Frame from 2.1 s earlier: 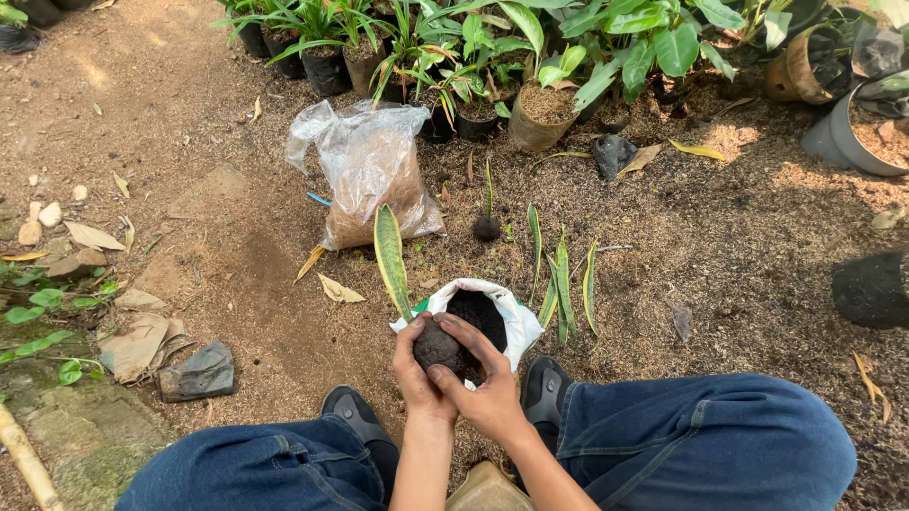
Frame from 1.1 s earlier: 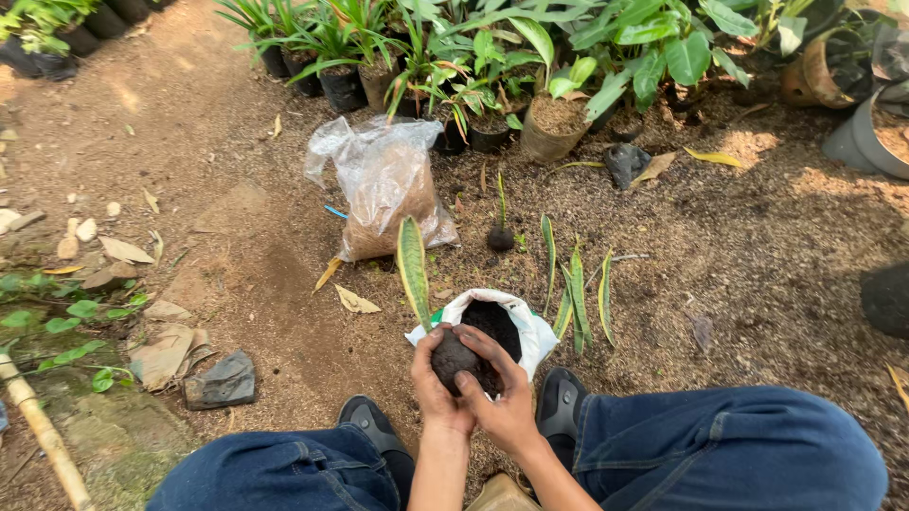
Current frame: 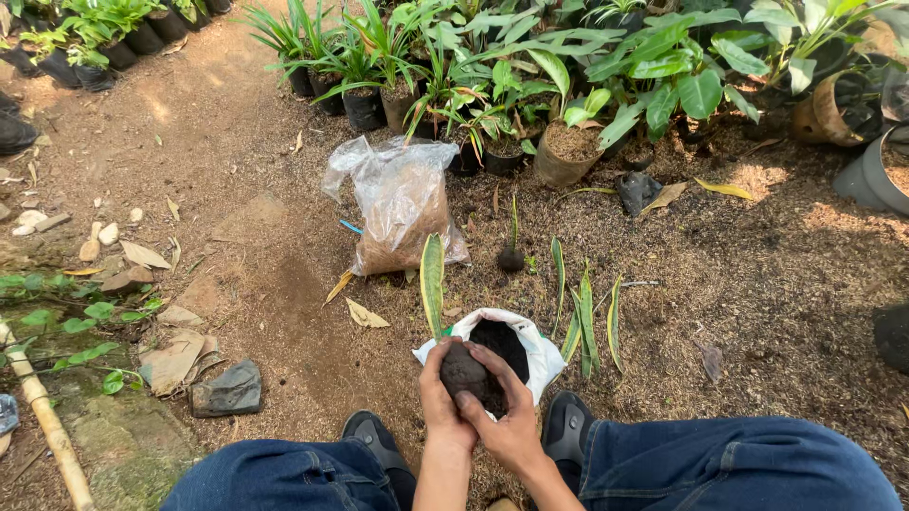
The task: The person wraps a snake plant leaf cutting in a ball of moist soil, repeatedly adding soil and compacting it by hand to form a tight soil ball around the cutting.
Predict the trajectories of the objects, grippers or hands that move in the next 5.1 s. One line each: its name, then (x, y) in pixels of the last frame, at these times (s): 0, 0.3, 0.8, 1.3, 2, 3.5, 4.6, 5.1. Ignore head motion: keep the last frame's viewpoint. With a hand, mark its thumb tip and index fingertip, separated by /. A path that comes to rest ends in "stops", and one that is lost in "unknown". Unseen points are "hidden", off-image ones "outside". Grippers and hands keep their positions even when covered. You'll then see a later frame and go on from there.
left hand: (442, 343)/(455, 341) (444, 342)/(457, 337) (456, 345)/(469, 340) (465, 353)/(476, 345) (429, 347)/(449, 341) (436, 356)/(452, 341) (451, 353)/(458, 334) (449, 355)/(457, 328)
right hand: (462, 396)/(474, 351) (478, 397)/(493, 336) (495, 409)/(492, 340) (486, 414)/(493, 341) (475, 405)/(486, 369) (485, 389)/(482, 370) (485, 386)/(488, 358) (495, 377)/(492, 349)

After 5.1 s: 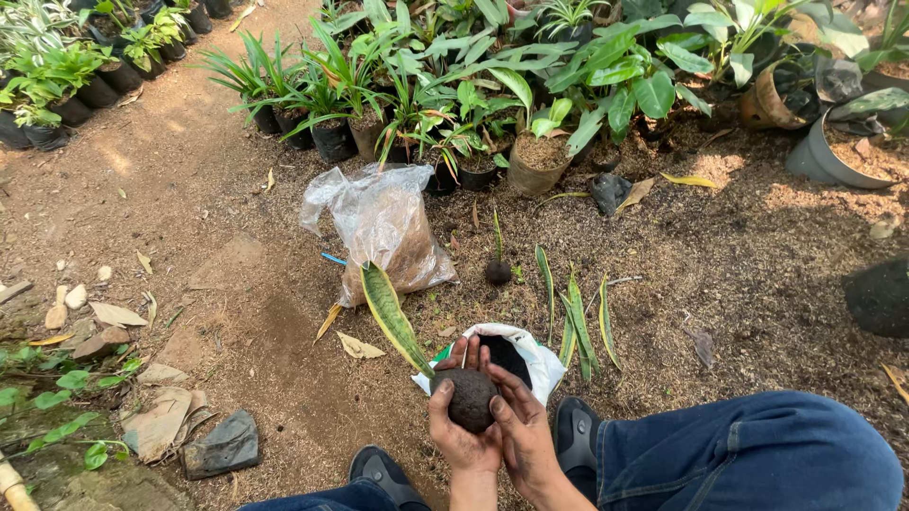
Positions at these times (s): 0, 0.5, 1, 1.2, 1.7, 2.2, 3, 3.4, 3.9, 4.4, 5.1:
left hand: (448, 385)/(453, 356) (483, 373)/(469, 359) (455, 382)/(445, 362) (443, 378)/(434, 364) (441, 368)/(435, 355) (442, 372)/(434, 359) (441, 371)/(436, 358) (437, 370)/(436, 357) (439, 371)/(436, 358) (440, 371)/(441, 359) (442, 372)/(443, 360)
right hand: (496, 400)/(490, 371) (515, 385)/(489, 381) (495, 398)/(485, 383) (511, 381)/(499, 371) (508, 376)/(496, 365) (516, 374)/(502, 366) (513, 371)/(500, 367) (527, 371)/(526, 392) (515, 378)/(502, 369) (533, 367)/(527, 390) (519, 369)/(503, 367)

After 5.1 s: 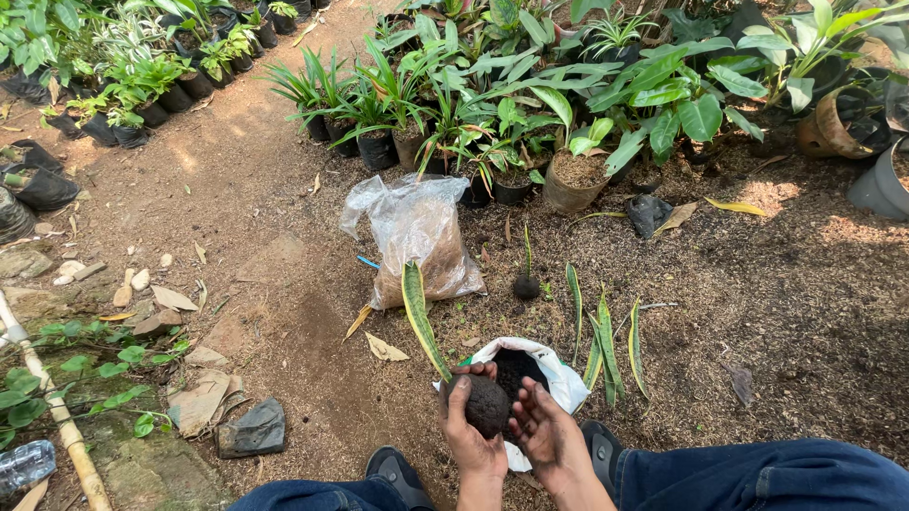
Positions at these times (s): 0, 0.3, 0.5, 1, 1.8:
left hand: (465, 382)/(467, 370) (467, 382)/(470, 371) (467, 382)/(470, 371) (467, 381)/(472, 369) (484, 381)/(487, 370)

